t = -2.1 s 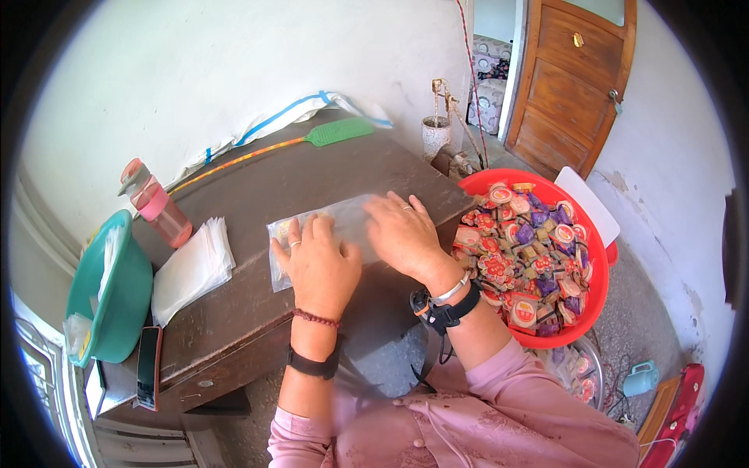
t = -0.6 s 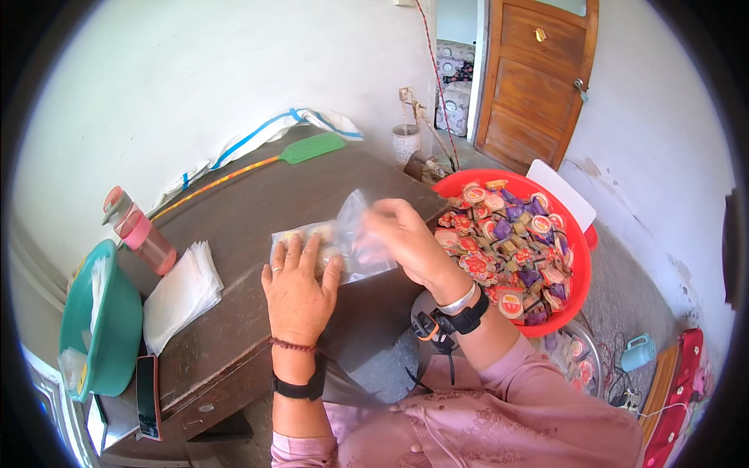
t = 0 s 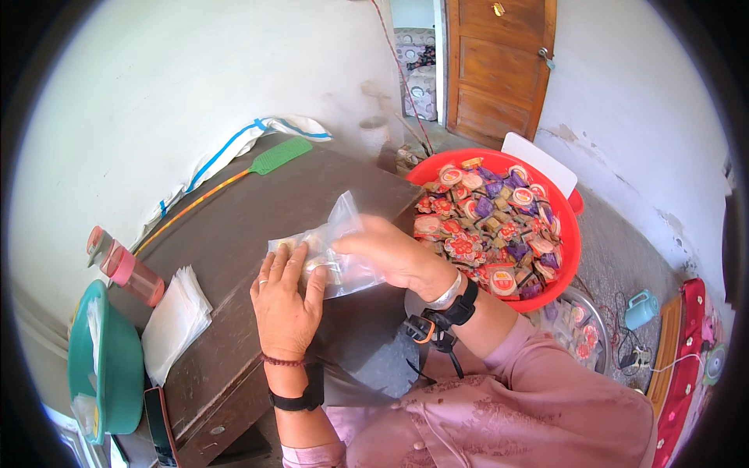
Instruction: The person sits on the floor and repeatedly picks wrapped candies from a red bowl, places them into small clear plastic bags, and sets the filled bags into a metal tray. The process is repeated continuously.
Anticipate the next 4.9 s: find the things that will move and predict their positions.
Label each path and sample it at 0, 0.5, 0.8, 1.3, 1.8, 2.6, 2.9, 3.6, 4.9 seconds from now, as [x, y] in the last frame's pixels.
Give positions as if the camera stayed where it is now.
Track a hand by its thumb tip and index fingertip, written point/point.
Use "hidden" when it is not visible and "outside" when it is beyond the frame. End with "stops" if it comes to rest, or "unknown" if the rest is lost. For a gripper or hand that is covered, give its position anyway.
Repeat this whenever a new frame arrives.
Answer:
clear plastic bag of yellowish candies: [328, 257] [323, 256] [334, 254] [542, 207] [586, 344] [578, 369] hidden hidden hidden
left hand: [320, 271]/[301, 248] [319, 273]/[303, 248] [306, 271]/[290, 246] [268, 272]/[262, 251] [298, 266]/[291, 250] [297, 268]/[289, 253] [288, 275]/[283, 254] [311, 275]/[298, 257] [187, 335]/[184, 334]
right hand: [333, 238]/[325, 241] [324, 248]/[322, 251] [343, 238]/[337, 238] [561, 199]/[553, 197] [601, 343]/[603, 347] [598, 366]/[599, 369] [594, 299]/[592, 302] [336, 196]/[342, 196] [340, 200]/[346, 199]

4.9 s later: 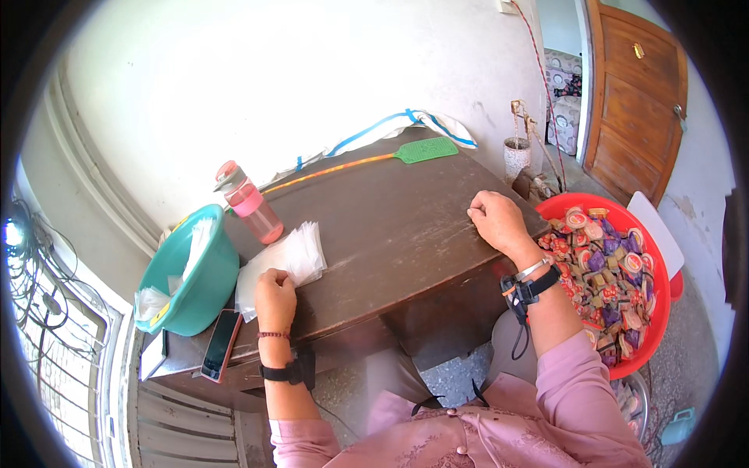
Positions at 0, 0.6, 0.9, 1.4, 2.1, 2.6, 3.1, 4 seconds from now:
clear plastic bag for red flower packets: [283, 264] [401, 257] [394, 259] [404, 257] [399, 257] [383, 263] [382, 256] [387, 256]
left hand: [289, 279]/[286, 277] [452, 277]/[435, 251] [442, 272]/[432, 251] [379, 280]/[361, 259] [390, 261]/[382, 242] [436, 254]/[421, 257] [425, 251]/[417, 256] [430, 252]/[420, 257]
right hand: [473, 210]/[479, 211] [468, 210]/[476, 209] [430, 239]/[441, 227] [442, 236]/[440, 229] [445, 230]/[441, 232] [445, 234]/[439, 233] [429, 239]/[437, 239] [431, 242]/[434, 242]

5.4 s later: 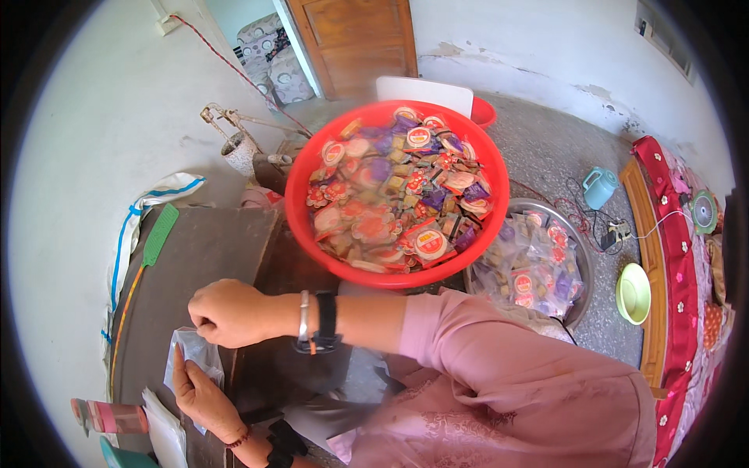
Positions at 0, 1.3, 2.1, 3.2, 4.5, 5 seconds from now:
red flower-shaped packet: hidden [343, 218] [230, 324] [195, 350] [182, 384] [181, 379]
left hand: [186, 362]/[174, 345] [211, 348]/[196, 330] [213, 341]/[205, 324] [218, 341]/[214, 333] [216, 341]/[217, 336] [206, 347]/[202, 340]
right hand: [206, 326]/[205, 323] [338, 199]/[336, 198] [215, 306]/[221, 304] [215, 338]/[209, 335] [184, 324]/[191, 340] [212, 319]/[216, 324]

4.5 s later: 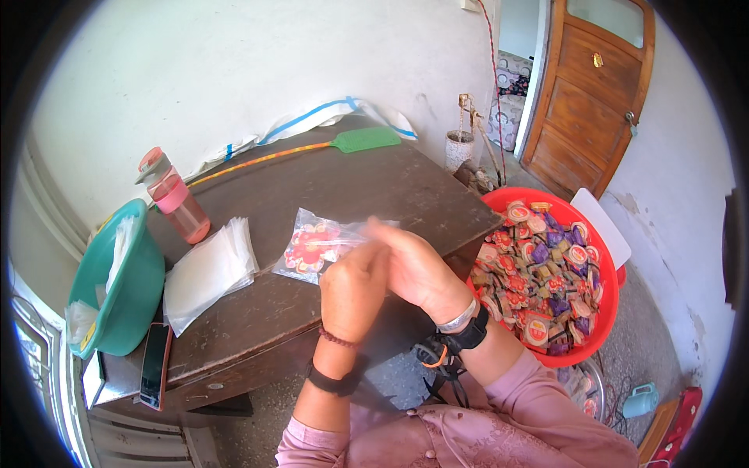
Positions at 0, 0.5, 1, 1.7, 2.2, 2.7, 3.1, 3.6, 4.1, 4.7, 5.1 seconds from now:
clear plastic bag for red flower packets: [328, 247] [338, 247] [346, 245] [332, 250] [337, 247] [331, 244] [333, 243] [334, 244] [336, 243] [346, 247] [355, 246]
red flower-shaped packet: [311, 249] [314, 245] [325, 240] [312, 247] [314, 245] [313, 245] [313, 245] [313, 246] [312, 245] [318, 241] [325, 247]
red flower-shaped packet: hidden hidden hidden [504, 287] [515, 244] [408, 249] [403, 247] [392, 249] [370, 241] [364, 248] [384, 241]
left hand: [383, 252]/[381, 249] [363, 247]/[362, 239] [367, 244]/[365, 236] [359, 251]/[358, 242] [371, 251]/[369, 245] [375, 248]/[372, 239] [371, 247]/[367, 242] [374, 249]/[369, 250] [377, 254]/[374, 249] [321, 252]/[314, 246] [333, 258]/[322, 261]
right hand: [377, 216]/[370, 231] [407, 236]/[393, 241] [525, 272]/[525, 276] [502, 272]/[505, 272] [533, 242]/[532, 243] [424, 237]/[424, 244] [415, 232]/[416, 241] [404, 236]/[405, 243] [386, 240]/[382, 234] [380, 239]/[382, 241] [405, 225]/[406, 230]

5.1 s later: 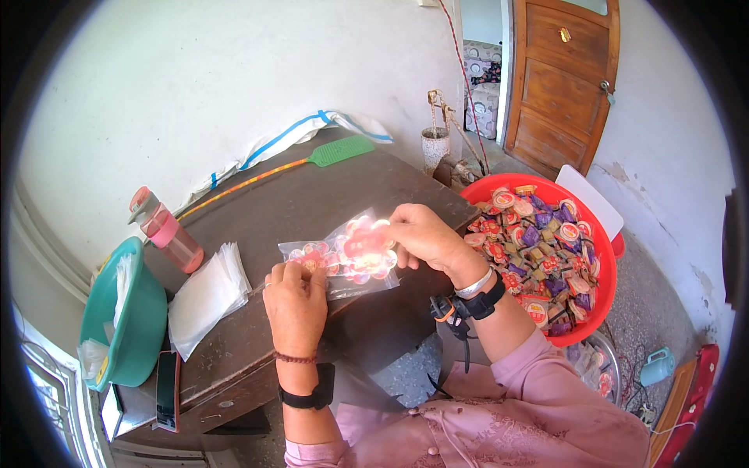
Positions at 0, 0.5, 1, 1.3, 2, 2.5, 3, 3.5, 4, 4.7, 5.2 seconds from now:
clear plastic bag for red flower packets: [338, 256] [340, 257] [340, 258] [337, 262] [330, 266] [326, 265] [332, 262] [336, 264] [339, 264] [339, 263] [356, 270]
red flower-shaped packet: [310, 261] [313, 261] [311, 262] [309, 267] [306, 271] [304, 271] [309, 270] [314, 269] [314, 272] [314, 272] [327, 277]
red flower-shaped packet: [365, 248] [359, 255] [353, 259] [351, 258] [340, 263] [342, 260] [346, 258] [347, 259] [352, 259] [354, 256] [372, 267]
left hand: [319, 270]/[309, 275] [324, 271]/[310, 254] [330, 268]/[316, 254] [317, 266]/[314, 252] [307, 268]/[299, 255] [291, 271]/[290, 257] [329, 266]/[321, 249] [312, 270]/[300, 254] [295, 273]/[293, 261] [297, 280]/[294, 267] [305, 286]/[304, 273]
right hand: [383, 229]/[387, 234] [373, 233]/[381, 238] [366, 236]/[380, 226] [372, 217]/[371, 209] [335, 272]/[345, 243] [341, 282]/[356, 232] [341, 280]/[357, 233] [368, 265]/[373, 236] [392, 257]/[384, 238] [407, 265]/[415, 270] [410, 285]/[410, 302]

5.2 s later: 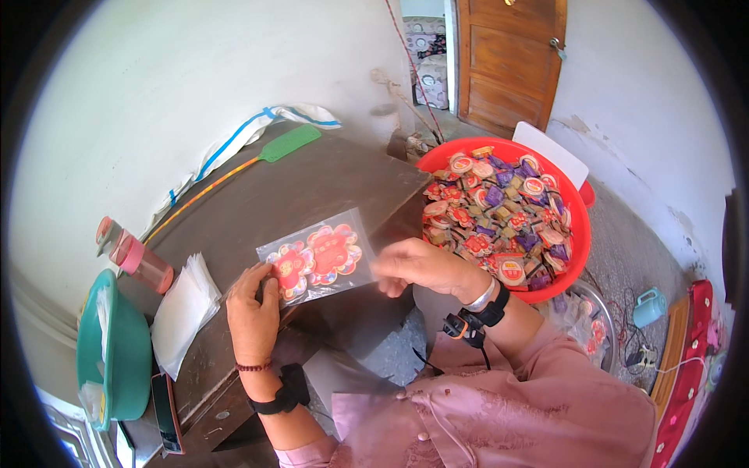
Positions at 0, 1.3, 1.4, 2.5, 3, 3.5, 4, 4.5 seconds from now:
clear plastic bag for red flower packets: [316, 257] [612, 271] [613, 279] [568, 366] [565, 363] hidden hidden hidden
red flower-shaped packet: [289, 269] [603, 268] [604, 275] hidden hidden hidden hidden hidden
red flower-shaped packet: [331, 252] [620, 275] [620, 283] hidden hidden hidden hidden hidden
left hand: [270, 282]/[267, 270] [258, 280]/[256, 268] [258, 280]/[256, 268] [258, 277]/[253, 268] [255, 278]/[252, 270] [252, 285]/[249, 271] [270, 286]/[268, 276] [277, 282]/[272, 269]
right hand: [371, 262]/[375, 280] [627, 276]/[625, 279] [627, 284]/[624, 287] [574, 384]/[575, 384] [573, 366]/[572, 369] [583, 329]/[581, 330] [545, 251]/[551, 255] [431, 179]/[434, 181]

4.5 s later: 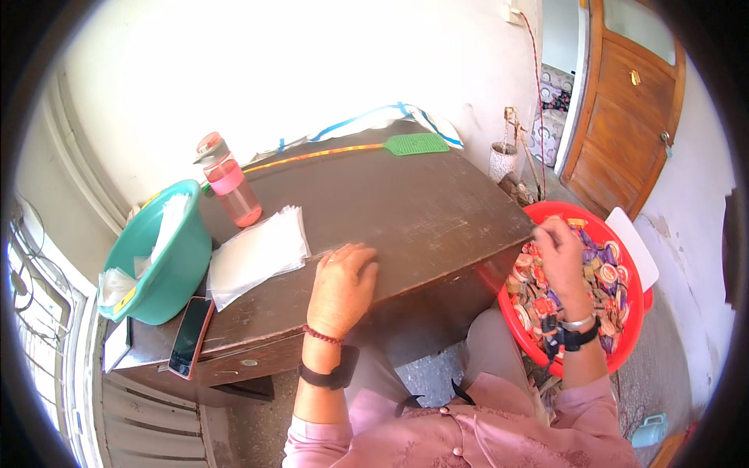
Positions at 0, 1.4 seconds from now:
left hand: [370, 266]/[369, 253] [252, 276]/[248, 274]
right hand: [537, 232]/[538, 234] [434, 219]/[442, 216]

